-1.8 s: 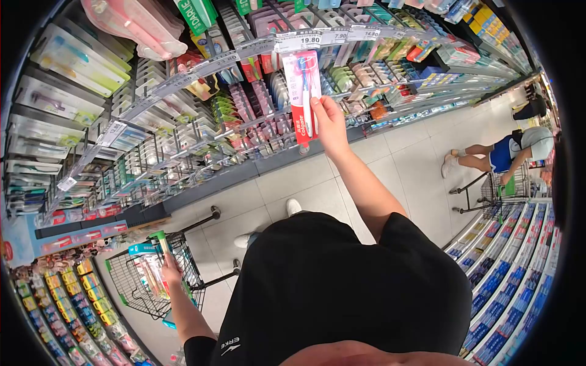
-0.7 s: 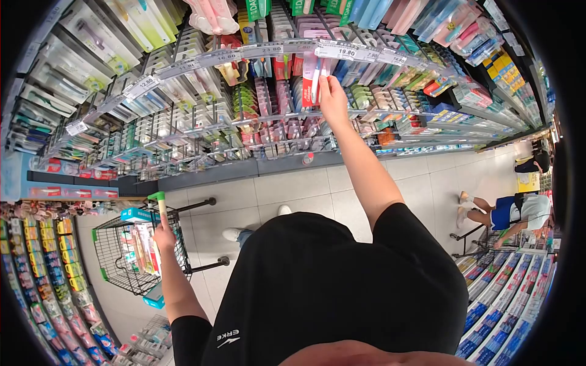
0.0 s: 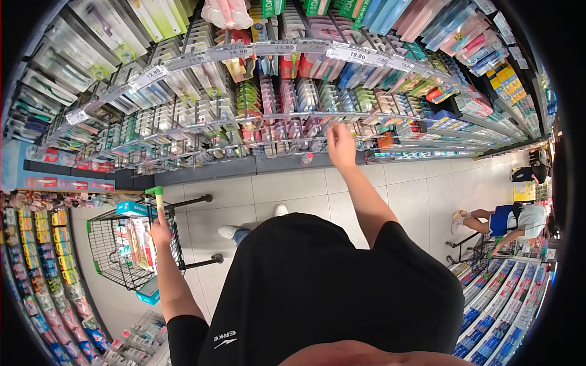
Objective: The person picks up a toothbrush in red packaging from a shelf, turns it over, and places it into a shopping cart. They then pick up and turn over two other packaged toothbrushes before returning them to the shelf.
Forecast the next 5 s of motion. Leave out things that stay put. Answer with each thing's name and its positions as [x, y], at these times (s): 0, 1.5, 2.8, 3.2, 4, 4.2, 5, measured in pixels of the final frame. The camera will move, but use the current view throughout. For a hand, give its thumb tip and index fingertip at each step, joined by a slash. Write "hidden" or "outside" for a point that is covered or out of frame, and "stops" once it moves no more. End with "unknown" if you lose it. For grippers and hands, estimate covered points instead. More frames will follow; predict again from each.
shopping cart with green trim: [134, 247] [135, 246] [133, 246] [127, 249] [120, 253] [118, 253] [114, 250]
left hand: [159, 210]/[167, 225] [159, 210]/[167, 225] [166, 264]/[179, 276] [161, 265]/[174, 278] [139, 268]/[147, 270] [123, 261]/[119, 262] [120, 259]/[118, 258]
right hand: [329, 129]/[333, 124] [318, 144]/[321, 136] [190, 206]/[172, 203] [164, 225]/[154, 225] [150, 230]/[151, 228] stops

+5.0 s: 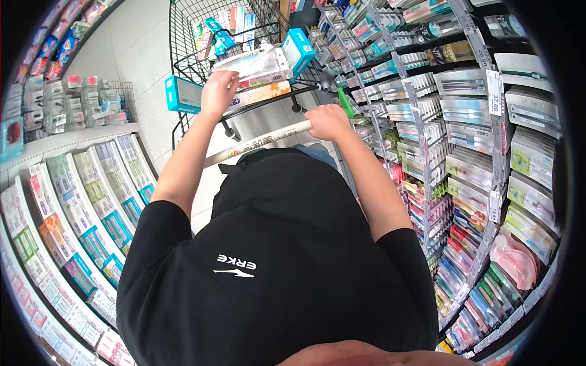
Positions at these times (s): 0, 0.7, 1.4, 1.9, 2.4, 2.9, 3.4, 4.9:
shopping cart with green trim: [240, 59] [240, 68] [240, 68] [240, 68] [240, 68] [240, 68] [256, 60] [271, 99]
red and yellow toothbrush pack with a printed figure: [256, 81] [332, 101] [321, 127] [312, 127] [326, 133] [393, 173] [428, 216] [462, 240]
left hand: [237, 80]/[236, 77] [299, 146]/[311, 135] [295, 95]/[303, 99] [274, 88]/[281, 89] [278, 85]/[283, 90] [322, 118]/[319, 107] [320, 134]/[312, 125] [326, 165]/[307, 166]
right hand: [314, 129]/[316, 125] [345, 119]/[332, 106] [350, 136]/[344, 136] [339, 145]/[338, 141] [339, 164]/[338, 159] [382, 192]/[382, 189] [411, 231]/[412, 230] [452, 247]/[453, 246]

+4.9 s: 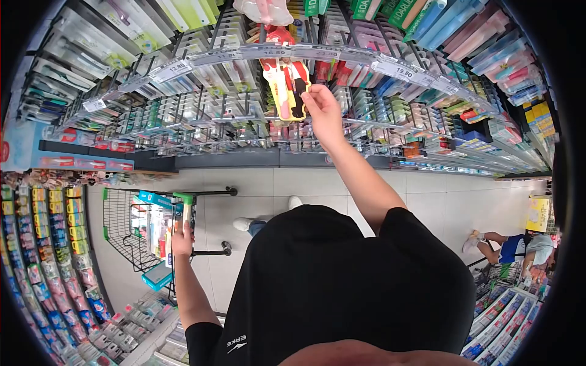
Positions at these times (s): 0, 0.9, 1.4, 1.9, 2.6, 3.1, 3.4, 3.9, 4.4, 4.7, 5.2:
shopping cart with green trim: [146, 231] [150, 232] [151, 232] [163, 237] [179, 253] [177, 237] [168, 233] [159, 233] [160, 231] [160, 231] [145, 227]
red and yellow toothbrush pack with a printed figure: [285, 81] [277, 83] [271, 63] stops
green toothbrush in pink and red pack: hidden hidden hidden hidden hidden hidden hidden hidden [156, 236] [154, 233] [138, 232]
white and lime CHOOHO toothbrush pack: hidden hidden hidden hidden hidden hidden hidden [141, 236] [148, 231] [144, 232] [127, 235]
left hand: [186, 222]/[191, 232] [194, 224]/[197, 234] [193, 221]/[197, 232] [193, 219]/[196, 230] [190, 216]/[195, 223] [187, 216]/[192, 216] [182, 228]/[185, 230] [147, 242]/[143, 242] [155, 242]/[146, 242] [151, 242]/[146, 243] [139, 252]/[140, 251]
right hand: [303, 95]/[303, 92] [294, 97]/[296, 98] [295, 95]/[297, 91] [247, 160]/[246, 156] [178, 214]/[181, 211] [175, 214]/[184, 205] [170, 216]/[179, 207] [166, 216]/[173, 209] [167, 218]/[174, 210] [167, 218]/[174, 210] [148, 231]/[148, 224]

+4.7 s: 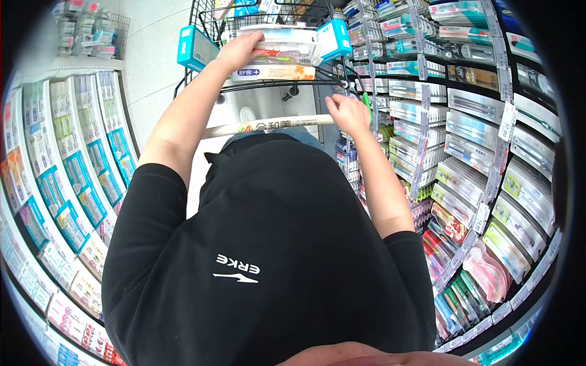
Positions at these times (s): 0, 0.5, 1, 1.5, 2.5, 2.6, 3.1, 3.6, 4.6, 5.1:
shopping cart with green trim: [266, 48] [263, 26] stops
green toothbrush in pink and red pack: [279, 55] [313, 58] [375, 98] [381, 121] [458, 145] [457, 144] [439, 142] [417, 145] [419, 177] [395, 225]
white and lime CHOOHO toothbrush pack: [282, 39] [308, 37] [310, 80] [248, 78] [226, 64] [232, 66] [237, 62] [237, 64] [250, 63] [250, 81]
left hand: [266, 52]/[259, 41] [283, 66]/[274, 58] [294, 102]/[286, 91] [237, 110]/[222, 90] [234, 96]/[217, 82] [240, 96]/[224, 82] [240, 92]/[228, 78] [242, 92]/[232, 79] [252, 98]/[241, 83] [249, 99]/[247, 92]
right hand: [328, 100]/[336, 108] [325, 88]/[327, 78] [370, 94]/[357, 86] [375, 128]/[374, 116] [453, 164]/[459, 146] [450, 162]/[456, 148] [436, 159]/[435, 151] [415, 164]/[413, 159] [412, 193]/[415, 186] [388, 236]/[389, 232]

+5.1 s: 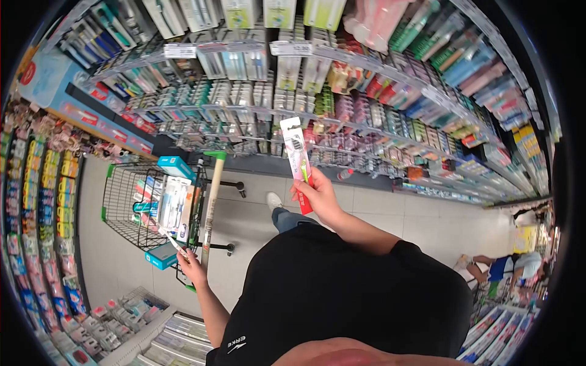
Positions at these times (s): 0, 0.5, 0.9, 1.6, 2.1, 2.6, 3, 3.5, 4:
green toothbrush in pink and red pack: [299, 165] [346, 143] [383, 123] [413, 125] [415, 116] [413, 106] [412, 104] [410, 99] [400, 95]
white and lime CHOOHO toothbrush pack: [178, 246] [179, 242] [199, 223] [218, 224] [239, 216] [250, 211] stops
left hand: [188, 251]/[187, 249] [192, 251]/[189, 246] [207, 239]/[205, 237] [234, 239]/[217, 241] [255, 232]/[236, 237] [265, 229]/[248, 234] stops
right hand: [296, 181]/[296, 178] [339, 148]/[334, 149] [369, 132]/[366, 130] [400, 133]/[394, 131] [402, 122]/[397, 121] [397, 115]/[392, 117] [395, 114]/[391, 116] [395, 106]/[393, 104] [388, 101]/[386, 102]

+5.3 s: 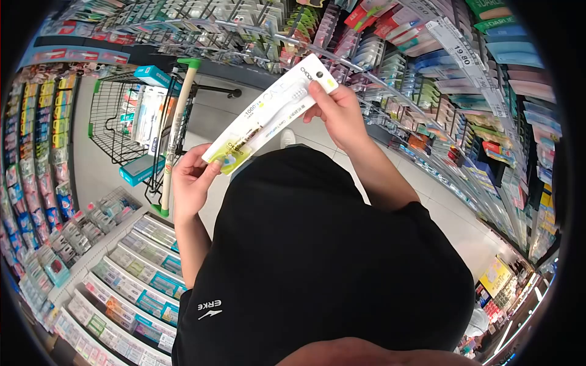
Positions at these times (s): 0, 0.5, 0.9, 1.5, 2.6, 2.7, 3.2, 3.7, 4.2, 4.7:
shopping cart with green trim: [142, 119] [142, 119] [142, 119] [142, 119] [142, 119] [142, 119] [142, 119] [140, 122] [132, 122] [119, 120]
white and lime CHOOHO toothbrush pack: [270, 114] [263, 123] [261, 136] [261, 122] [265, 120] [265, 119] [293, 92] [297, 91] [272, 95] [242, 99]
left hand: [219, 162]/[217, 145] [213, 168]/[206, 154] [190, 167]/[183, 160] [213, 174]/[204, 158] [223, 172]/[219, 156] [222, 169]/[219, 154] [239, 156]/[235, 138] [176, 152]/[172, 163] [171, 143]/[171, 158] [156, 135]/[156, 145]
right hand: [310, 86]/[297, 90] [321, 92]/[312, 79] [317, 123]/[311, 104] [312, 82]/[308, 75] [324, 73]/[311, 71] [323, 72]/[310, 70] [296, 99]/[288, 88] [304, 90]/[294, 80] [286, 89]/[272, 83] [255, 94]/[242, 86]

